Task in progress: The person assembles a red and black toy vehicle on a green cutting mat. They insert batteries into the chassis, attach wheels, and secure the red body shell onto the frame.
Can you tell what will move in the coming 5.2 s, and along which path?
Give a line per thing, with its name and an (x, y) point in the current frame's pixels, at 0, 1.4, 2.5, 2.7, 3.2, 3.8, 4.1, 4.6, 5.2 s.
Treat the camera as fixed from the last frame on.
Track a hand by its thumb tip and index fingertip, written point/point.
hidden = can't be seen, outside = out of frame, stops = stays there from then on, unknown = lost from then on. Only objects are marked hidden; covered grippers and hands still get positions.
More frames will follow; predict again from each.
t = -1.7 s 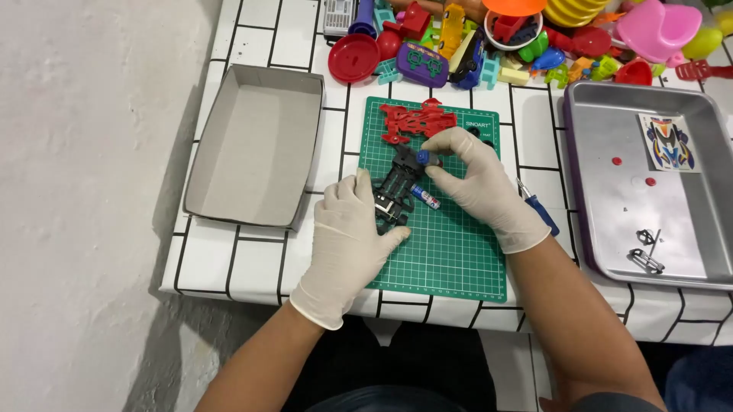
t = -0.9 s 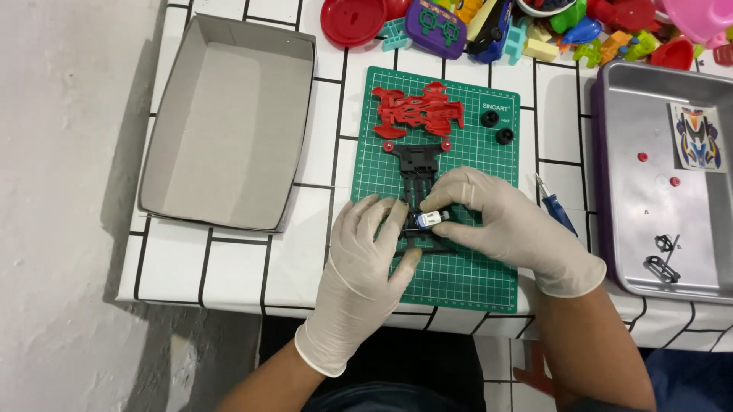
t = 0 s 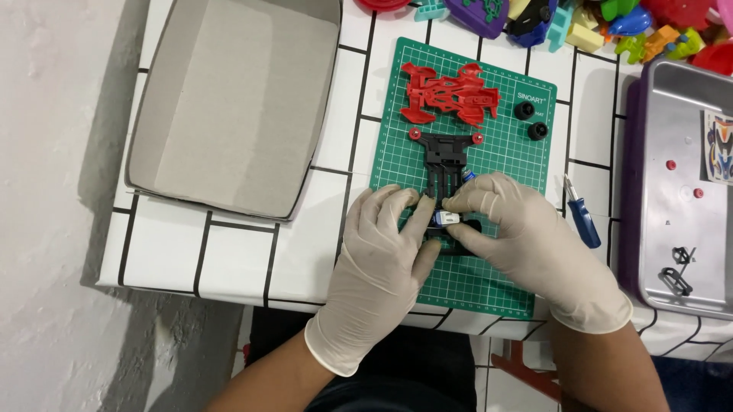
black toy car chassis: (446, 183) (447, 192) (453, 207) (451, 210) (458, 215) (453, 215) stops
small silver and blue motor: (448, 217) (440, 221) (447, 245) stops
blue and white battery: hidden hidden (523, 200) (506, 228) (482, 209) (482, 231) (451, 230) (449, 219) (450, 218)
left hand: (435, 233)/(429, 198) (439, 245)/(430, 204) (433, 258)/(432, 197) (433, 264)/(431, 199) stops
right hand: (449, 230)/(443, 209) (459, 217)/(452, 221) (524, 218)/(532, 199) (501, 236)/(513, 212) (497, 197)/(505, 180) (477, 245)/(476, 225) (467, 259)/(453, 233) (448, 246)/(449, 239) (458, 256)/(450, 226)

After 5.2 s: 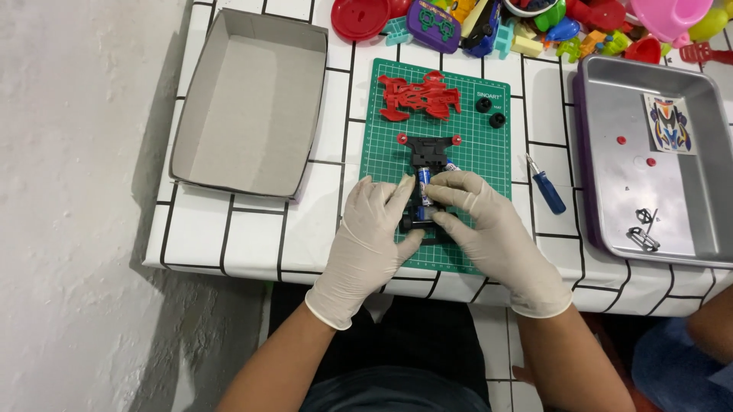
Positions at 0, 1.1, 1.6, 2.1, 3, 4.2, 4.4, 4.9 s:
black toy car chassis: (428, 183) (427, 182) (433, 178) (447, 188) (432, 166) stops
small silver and blue motor: (425, 213) (425, 213) (425, 213) (442, 222) (424, 196) (430, 194) stops
blue and white battery: (424, 184) (421, 179) (427, 177) (441, 185) (425, 161) (430, 160) (433, 163) (434, 165)
blue and white battery: (451, 167) (451, 167) hidden hidden (487, 159) (445, 164) stops
left hand: (422, 232)/(413, 175) (420, 229)/(411, 177) (425, 230)/(416, 176) (466, 195)/(456, 170) (438, 162)/(433, 144) (449, 161)/(443, 141) (449, 165)/(444, 146) (451, 167)/(448, 145)
right hand: (434, 216)/(424, 191) (426, 194)/(436, 184) (423, 199)/(433, 180) (445, 205)/(457, 194) (479, 163)/(491, 142) (443, 162)/(453, 151) (443, 166)/(450, 154) (445, 167)/(453, 158)

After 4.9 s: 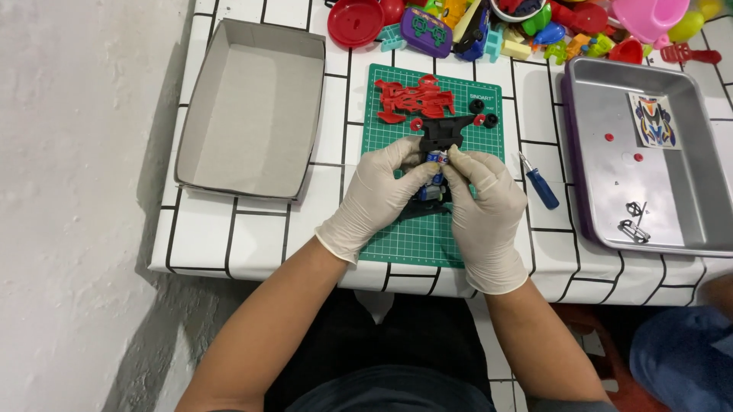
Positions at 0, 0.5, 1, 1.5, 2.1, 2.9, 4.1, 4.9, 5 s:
black toy car chassis: (435, 165) (436, 166) (435, 167) (436, 166) (425, 160) (434, 163) (438, 143) (439, 140) (434, 138)
small silver and blue motor: (429, 193) (429, 194) (429, 194) (429, 193) (432, 191) (437, 187) (434, 165) (433, 162) (430, 158)
blue and white battery: (432, 161) (431, 161) (432, 161) (433, 160) (427, 152) (463, 157) (657, 176) stops
blue and white battery: (441, 166) (441, 166) (441, 167) (442, 167) hidden hidden (673, 182) stops
left hand: (448, 162)/(445, 141) (450, 164)/(446, 143) (447, 164)/(445, 142) (447, 163)/(445, 141) (437, 154)/(429, 138) (438, 154)/(439, 129) (431, 129)/(428, 104) stops
right hand: (443, 163)/(450, 154) (443, 163)/(448, 154) (444, 164)/(449, 155) (448, 163)/(450, 159) (430, 180)/(431, 170) (456, 173)/(457, 174) (544, 131)/(560, 85) (518, 84)/(501, 73) (526, 94)/(517, 88)

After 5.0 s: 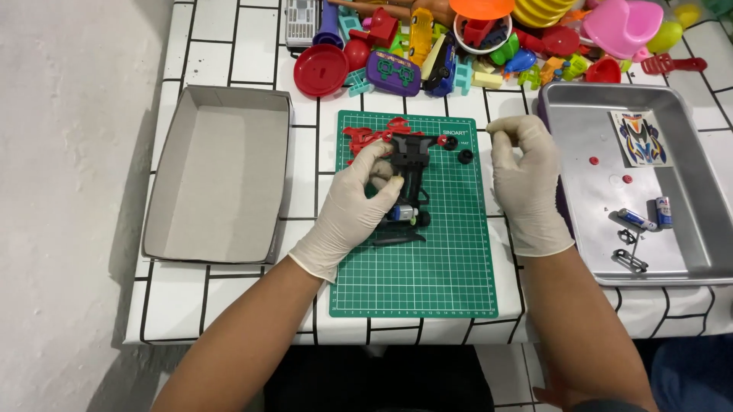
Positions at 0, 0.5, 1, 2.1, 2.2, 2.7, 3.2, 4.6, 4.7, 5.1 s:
black toy car chassis: (407, 188) (401, 200) stops
black toy wheel: (465, 156) (465, 156) (465, 156) (465, 156) (465, 156) (465, 156) (470, 165) (403, 136) (396, 133) (405, 140)
thin metal axle: (636, 244) (636, 244) hidden (665, 233) hidden hidden hidden (425, 140) (425, 149) (420, 153)
left hand: (400, 181)/(396, 151) (393, 190)/(387, 157) (390, 187)/(384, 172) (396, 180)/(400, 170) (395, 173)/(401, 164) (392, 177)/(397, 147) (396, 188)/(390, 147) (411, 147)/(405, 119) (402, 142)/(394, 112) (410, 150)/(409, 121)
right hand: (500, 134)/(489, 129) (458, 172)/(463, 144) (628, 212)/(618, 215) (675, 229)/(668, 225) (652, 207)/(658, 199) (472, 156)/(468, 147) (461, 165)/(461, 162) (430, 141)/(435, 136) (429, 145)/(428, 134) (433, 153)/(424, 150)

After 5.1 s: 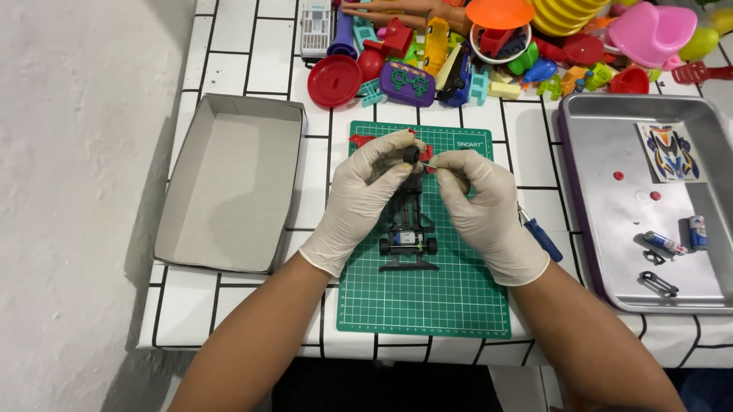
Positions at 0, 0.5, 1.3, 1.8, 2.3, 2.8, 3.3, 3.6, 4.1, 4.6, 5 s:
black toy wheel: (411, 154) (411, 156) (417, 171) (409, 166) (422, 177) (446, 167) (478, 187) hidden hidden hidden hidden
thin metal axle: (428, 166) (427, 162) (431, 174) (424, 163) (423, 161) (423, 159) (455, 182) (439, 188) stops
left hand: (417, 164)/(416, 135) (418, 169)/(419, 138) (423, 182)/(423, 155) (416, 170)/(412, 146) (426, 179)/(429, 148) (399, 160)/(407, 144) (386, 173)/(370, 177) (389, 202)/(377, 211) stops
right hand: (441, 167)/(432, 163) (441, 166)/(432, 161) (443, 174)/(433, 172) (442, 164)/(439, 139) (423, 182)/(430, 157) (459, 153)/(443, 139) (468, 181)/(474, 166) (459, 187)/(462, 171) (459, 183)/(461, 170) (453, 188)/(457, 173) (454, 186)/(456, 174)

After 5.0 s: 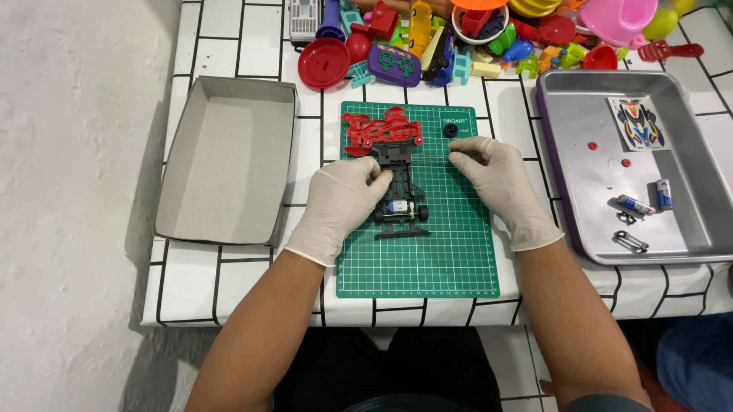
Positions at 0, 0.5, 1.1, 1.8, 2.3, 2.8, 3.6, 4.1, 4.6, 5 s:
black toy car chassis: (397, 189) (398, 188) (401, 172) (412, 172) (414, 171) (418, 172) (459, 167) (493, 150) (477, 141) (430, 141)
small silver and blue motor: (396, 207) (396, 207) (393, 195) (406, 196) (407, 196) (412, 196) (452, 193) (484, 173) (473, 168) (429, 167)
black toy wheel: hidden hidden hidden (446, 147) (446, 147) (448, 147) (489, 139) (525, 125) (504, 106) (452, 108)
black toy wheel: (450, 130) (450, 130) (450, 130) hidden hidden hidden hidden hidden (416, 120) (394, 121)
thin metal axle: (431, 160) (430, 160) (433, 151) (437, 145) hidden hidden hidden hidden hidden hidden
left hand: (389, 174)/(377, 185) (390, 174)/(378, 184) (397, 161)/(391, 159) (412, 157)/(406, 153) (413, 158)/(407, 151) (414, 160)/(410, 153) (439, 162)/(434, 150) (460, 139)/(458, 133) (430, 126)/(425, 94) (391, 118)/(394, 106)
right hand: (446, 158)/(448, 147) (445, 161)/(446, 150) (445, 151)/(449, 134) (446, 152)/(450, 132) (450, 149)/(450, 135) (448, 149)/(451, 137) (473, 146)/(488, 134) (510, 127)/(527, 122) (485, 112)/(502, 102) (433, 117)/(450, 104)

